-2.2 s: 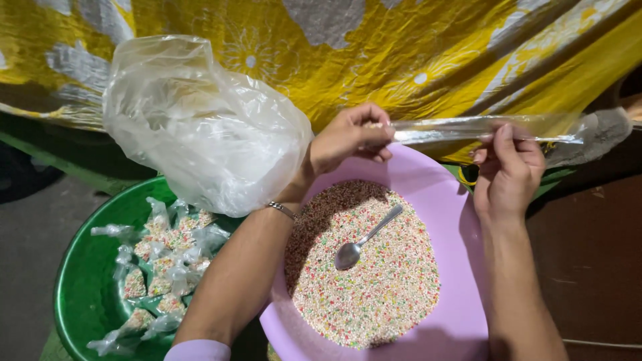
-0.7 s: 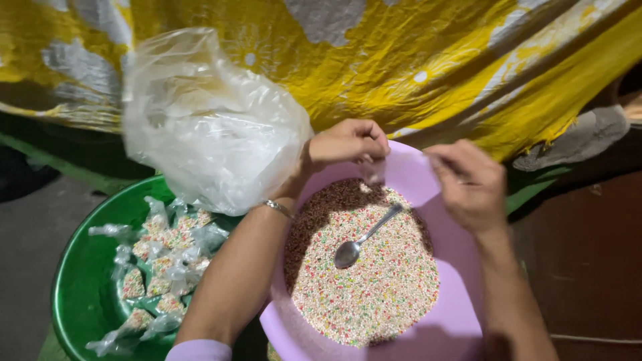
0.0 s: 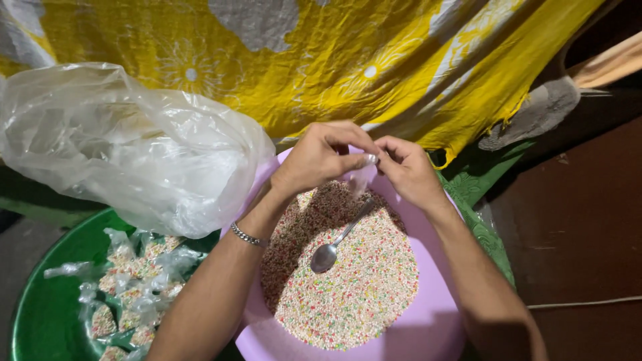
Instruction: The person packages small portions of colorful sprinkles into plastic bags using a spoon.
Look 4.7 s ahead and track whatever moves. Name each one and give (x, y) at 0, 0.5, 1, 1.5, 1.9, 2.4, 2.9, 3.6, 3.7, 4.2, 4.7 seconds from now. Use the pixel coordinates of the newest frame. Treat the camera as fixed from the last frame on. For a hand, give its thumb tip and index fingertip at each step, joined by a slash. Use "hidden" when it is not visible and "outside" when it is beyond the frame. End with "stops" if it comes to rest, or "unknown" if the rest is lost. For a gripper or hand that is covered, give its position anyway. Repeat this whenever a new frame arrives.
small bag of sprinkles: (365, 168) (368, 166) (361, 162) (359, 162) (355, 148) (356, 152) (362, 149) (373, 160) (371, 162) (360, 162) (359, 168)
left hand: (374, 163)/(381, 153) (368, 170)/(371, 156) (355, 159)/(349, 167) (354, 160)/(346, 168) (361, 149)/(357, 148) (362, 158)/(364, 155) (364, 152)/(367, 146) (358, 148)/(362, 139) (358, 144)/(361, 135) (348, 139)/(358, 135) (355, 149)/(366, 144)
right hand: (373, 151)/(364, 155) (372, 154)/(375, 166) (366, 152)/(363, 165) (368, 152)/(365, 163) (345, 168)/(346, 176) (355, 163)/(355, 140) (363, 157)/(365, 151) (370, 154)/(367, 149) (369, 156)/(366, 149) (362, 153)/(356, 149) (359, 157)/(354, 154)

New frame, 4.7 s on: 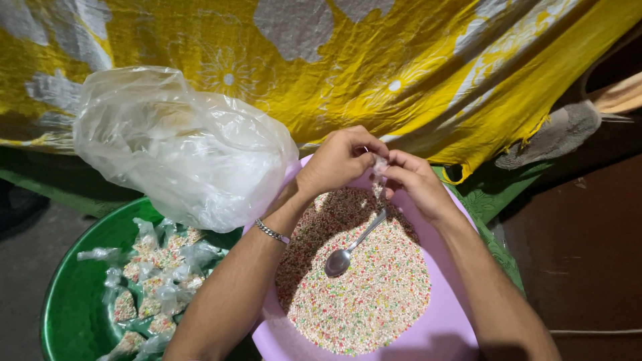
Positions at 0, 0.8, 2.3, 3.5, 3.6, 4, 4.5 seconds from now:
small bag of sprinkles: (378, 176) (379, 173) (364, 187) (366, 198) (305, 238) hidden hidden
empty narrow plastic bag: hidden hidden hidden hidden hidden (337, 204) (376, 205)
left hand: (376, 158)/(387, 154) (377, 169)/(381, 164) (207, 149)/(207, 147) (441, 232)/(446, 235) (442, 223)/(447, 224) (442, 203)/(453, 191) (366, 187)/(378, 184)
right hand: (378, 166)/(374, 163) (372, 172)/(374, 170) (358, 197)/(355, 190) (368, 187)/(368, 174) (307, 231)/(301, 220) (301, 209)/(290, 194) (373, 213)/(365, 207)

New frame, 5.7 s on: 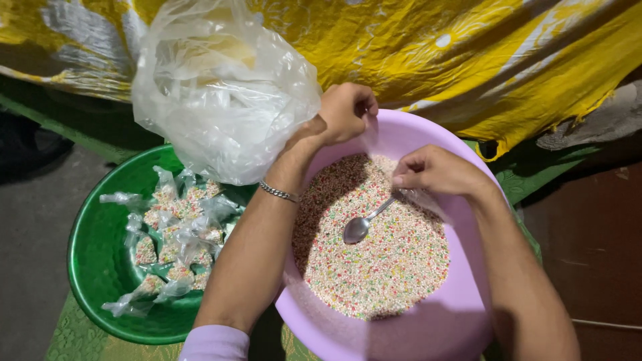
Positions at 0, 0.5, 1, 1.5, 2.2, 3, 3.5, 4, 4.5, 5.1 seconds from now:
metal spoon: (372, 216) (372, 216) (372, 216) (372, 216) (370, 219) (375, 187) (362, 192) (368, 199) (374, 204) (441, 157)
empty narrow plastic bag: (393, 172) (386, 183) (363, 189) (364, 194) (344, 181) (345, 174) (342, 178) (341, 180) (336, 183) (345, 187)
left hand: (367, 121)/(377, 116) (382, 182)/(389, 170) (379, 186)/(379, 177) (384, 176)/(386, 176) (373, 167)/(374, 164) (363, 157)/(366, 154) (365, 153)/(368, 153) (367, 153)/(370, 155) (350, 168)/(352, 166) (362, 165)/(369, 174)
right hand: (395, 190)/(395, 190) (408, 191)/(406, 195) (409, 186)/(405, 190) (405, 173)/(402, 177) (384, 220)/(377, 210) (388, 187)/(388, 175) (376, 187)/(379, 181) (380, 195)/(390, 189) (384, 203)/(397, 197) (448, 154)/(476, 172)

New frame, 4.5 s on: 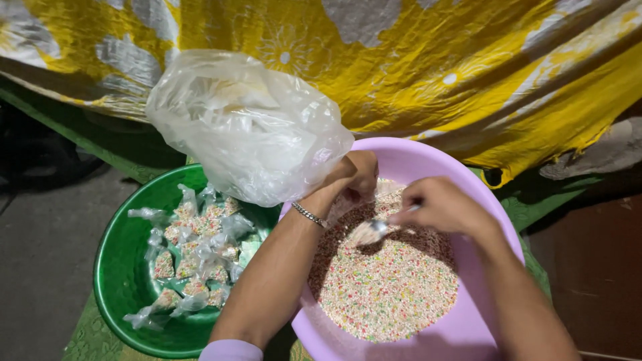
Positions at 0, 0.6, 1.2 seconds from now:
metal spoon: (385, 225) (450, 182) (456, 183)
empty narrow plastic bag: (347, 204) (358, 207) (366, 209)
left hand: (362, 189)/(363, 188) (373, 187)/(380, 196) (373, 185)/(386, 195)
right hand: (394, 224)/(407, 219) (456, 179)/(482, 196) (460, 181)/(483, 195)

